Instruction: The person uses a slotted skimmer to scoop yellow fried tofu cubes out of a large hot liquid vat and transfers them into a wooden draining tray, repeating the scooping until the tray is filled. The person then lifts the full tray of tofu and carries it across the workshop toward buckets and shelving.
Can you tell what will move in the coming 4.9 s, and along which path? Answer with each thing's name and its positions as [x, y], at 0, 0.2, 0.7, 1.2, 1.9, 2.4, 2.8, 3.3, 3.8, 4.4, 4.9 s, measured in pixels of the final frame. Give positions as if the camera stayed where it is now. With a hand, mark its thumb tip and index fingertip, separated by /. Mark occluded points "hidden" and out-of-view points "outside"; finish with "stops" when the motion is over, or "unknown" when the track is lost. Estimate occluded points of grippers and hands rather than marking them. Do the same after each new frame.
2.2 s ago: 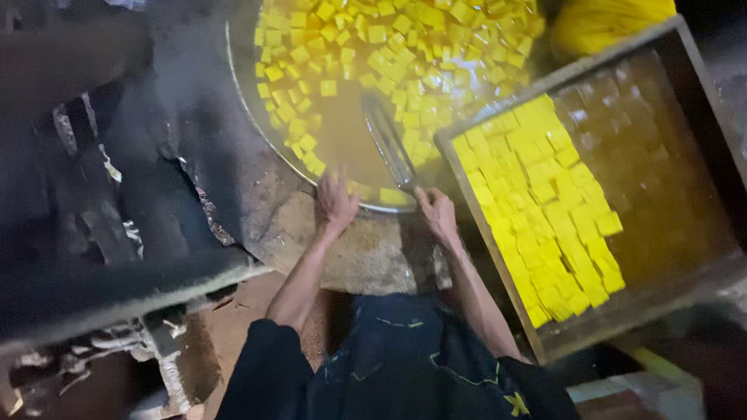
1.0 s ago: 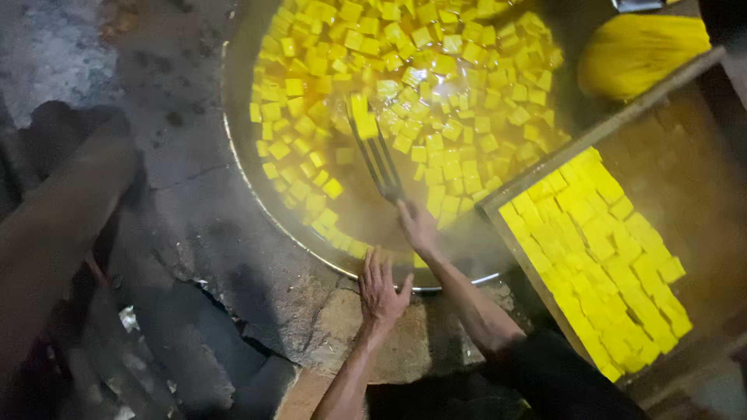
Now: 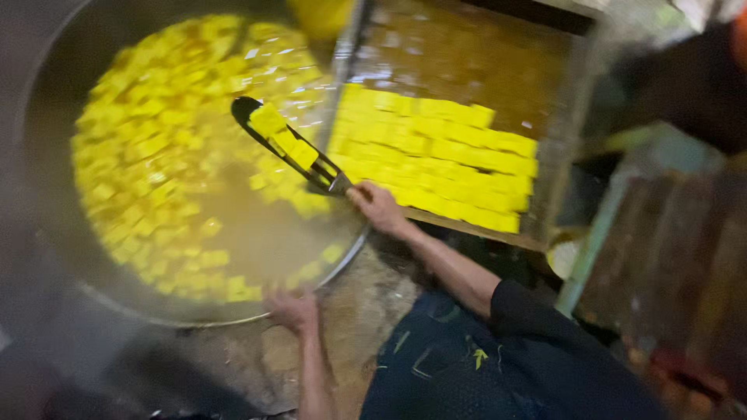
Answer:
black slotted skimmer: [292, 147] [415, 130] [542, 105] [595, 114] [336, 139] [260, 201] [223, 192] [256, 222] [186, 216] [418, 64] [407, 76]
row of yellow tofu cubes: [284, 136] [406, 122] [503, 123] [502, 124] hidden hidden hidden hidden hidden hidden hidden
row of yellow tofu cubes: hidden hidden hidden hidden hidden hidden [197, 186] [244, 222] [175, 215] [414, 58] [384, 80]
left hand: [304, 276]/[279, 273] [295, 281]/[277, 276] [385, 197]/[376, 193] [521, 111]/[504, 87] [285, 264]/[262, 269] [321, 252]/[294, 248] [331, 255]/[305, 250] [328, 256]/[305, 251] [322, 260]/[297, 258] [404, 173]/[385, 152] [405, 178]/[380, 156]
right hand: [347, 191]/[351, 189] [476, 173]/[476, 171] [587, 136]/[603, 129] [615, 175]/[608, 182] [399, 183]/[402, 188] [261, 212]/[279, 212] [259, 210]/[269, 204] [269, 222]/[277, 213] [241, 224]/[252, 224] [463, 92]/[472, 92] [451, 104]/[462, 98]

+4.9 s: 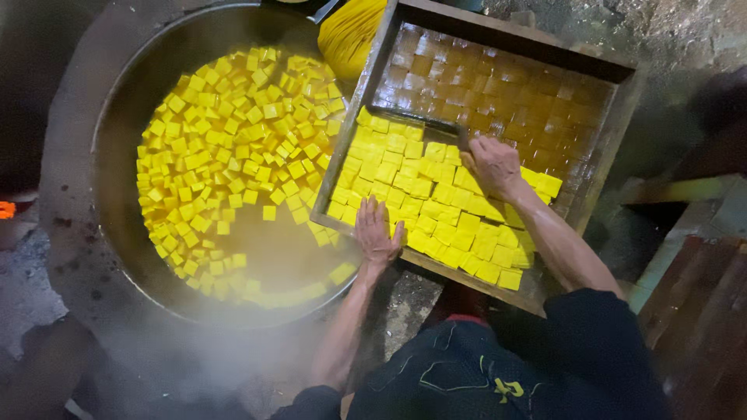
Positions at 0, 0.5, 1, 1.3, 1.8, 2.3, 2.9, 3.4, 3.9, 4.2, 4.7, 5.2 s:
black slotted skimmer: [417, 121] [481, 136] [369, 155] [284, 225] [260, 203] [225, 211] [240, 197] [218, 182] [463, 127] [485, 115] [482, 125] [279, 231]
row of yellow tofu cubes: hidden hidden hidden hidden [254, 196] [216, 204] [243, 196] [221, 179] [459, 126] [461, 132] [450, 133] hidden
left hand: [406, 220]/[383, 196] [401, 125]/[376, 94] [186, 271]/[141, 282] [299, 283]/[270, 274] [325, 291]/[301, 281] [325, 293]/[303, 282] [327, 295]/[310, 288] [312, 296]/[294, 291] [411, 236]/[393, 218] [437, 224]/[413, 203] [434, 224]/[411, 203] [288, 279]/[264, 273]
right hand: [460, 153]/[473, 148] [511, 194]/[521, 190] [409, 220]/[411, 217] [310, 240]/[327, 238] [269, 209]/[289, 206] [245, 222]/[260, 221] [251, 205]/[272, 207] [276, 208]/[284, 210] [512, 160]/[525, 153] [519, 153]/[538, 147] [526, 162]/[537, 153] [314, 242]/[328, 238]

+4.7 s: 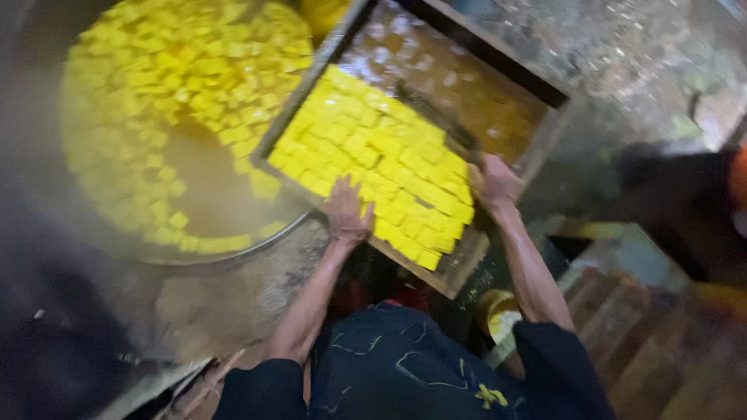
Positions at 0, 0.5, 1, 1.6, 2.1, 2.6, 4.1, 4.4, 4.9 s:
black slotted skimmer: [438, 120] [220, 177] [185, 178] [202, 155] [163, 130] [189, 168] [501, 149] [495, 148] [515, 147]
row of yellow tofu cubes: hidden hidden hidden [191, 149] [151, 117] [184, 166] [498, 138] [493, 140] [477, 159]
left hand: [376, 201]/[359, 177] [219, 226]/[194, 216] [220, 230]/[204, 222] [236, 239]/[222, 229] [239, 239]/[226, 232] [242, 242]/[234, 236] [402, 209]/[384, 184] [402, 218]/[383, 193] [435, 197]/[423, 173]
right hand: [468, 162]/[478, 156] [255, 195]/[270, 195] [204, 185]/[216, 181] [221, 172]/[239, 176] [191, 159]/[209, 167] [205, 183]/[226, 187] [540, 201]/[543, 201] [545, 191]/[549, 194] [550, 198]/[568, 199]

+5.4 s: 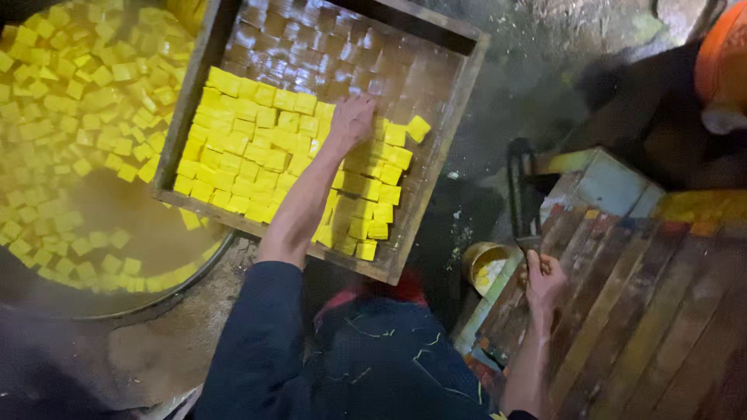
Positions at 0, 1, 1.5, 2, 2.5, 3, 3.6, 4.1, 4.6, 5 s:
black slotted skimmer: [523, 195] [273, 122] [141, 207] [97, 174] [162, 204] [101, 211] [22, 186] [295, 73] [348, 64] [335, 70]
row of yellow tofu cubes: hidden hidden hidden hidden [143, 207] [79, 212] [5, 180] [271, 61] [264, 62] [262, 64]
left hand: [376, 106]/[383, 95] [78, 272]/[56, 282] [162, 256]/[141, 251] [182, 261]/[165, 255] [184, 265]/[174, 257] [174, 263]/[165, 257] [180, 269]/[170, 263] [161, 249]/[148, 242] [210, 106]/[200, 86] [267, 79]/[272, 48]
right hand: [531, 246]/[533, 249] [321, 189]/[326, 182] [159, 221]/[189, 215] [105, 186]/[129, 185] [184, 217]/[203, 207] [116, 218]/[135, 206] [106, 209]/[127, 209] [340, 108]/[355, 106] [382, 106]/[399, 105] [375, 115]/[385, 107]

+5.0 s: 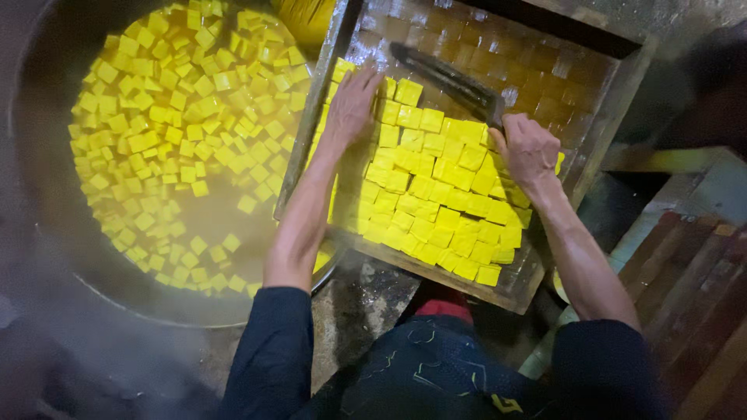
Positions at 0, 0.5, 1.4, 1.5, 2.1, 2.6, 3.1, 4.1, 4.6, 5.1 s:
black slotted skimmer: [449, 83] [313, 109] [204, 237] [197, 243] [232, 223] [221, 198] [250, 194] [480, 89] [471, 93] [411, 54]
row of yellow tofu cubes: hidden hidden [173, 239] [169, 239] [220, 215] [214, 191] [243, 187] [475, 84] [450, 105] hidden
left hand: [376, 95]/[385, 63] [241, 290]/[226, 278] [275, 274]/[264, 265] [279, 276]/[268, 269] [288, 280]/[277, 271] [287, 281]/[278, 274] [282, 283]/[275, 276] [304, 272]/[293, 263] [392, 242]/[384, 232] [330, 231]/[314, 224]
right hand: [492, 133]/[506, 124] [375, 180]/[376, 175] [213, 244]/[230, 232] [212, 253]/[231, 249] [239, 233]/[263, 239] [248, 228]/[259, 227] [255, 214]/[274, 216] [534, 125]/[549, 118] [526, 126]/[538, 112] [470, 146]/[471, 136]

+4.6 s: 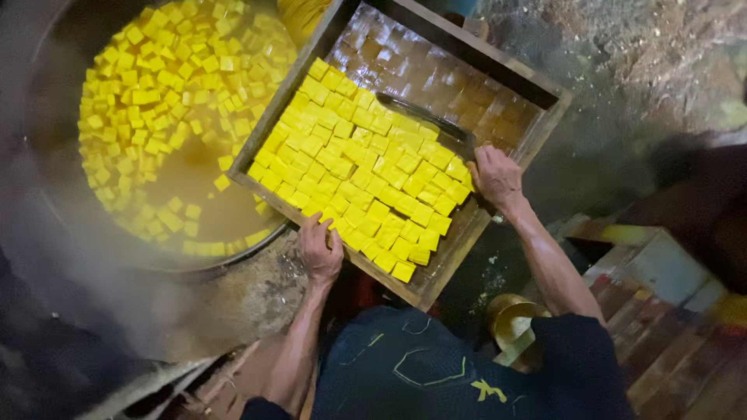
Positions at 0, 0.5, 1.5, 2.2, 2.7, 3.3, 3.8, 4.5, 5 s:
black slotted skimmer: [427, 120] [378, 74] [226, 166] [174, 142] [390, 139] [523, 155] [506, 143] [224, 191] [173, 144]
row of yellow tofu cubes: hidden hidden hidden [164, 119] [370, 103] [461, 148] [461, 148] hidden hidden
left hand: [333, 231]/[328, 220] [281, 206]/[268, 196] [241, 250]/[228, 244] [237, 256]/[226, 251] [224, 262]/[213, 256] [430, 148]/[432, 129] [402, 201]/[417, 180] [229, 249]/[207, 239] [241, 272]/[228, 266]
right hand: [468, 159]/[478, 148] [414, 160]/[417, 152] [225, 181]/[248, 181] [204, 172]/[216, 174] [434, 195]/[442, 199] [549, 206]/[570, 207] [530, 199]/[550, 196] [233, 197]/[254, 197] [233, 192]/[245, 194]

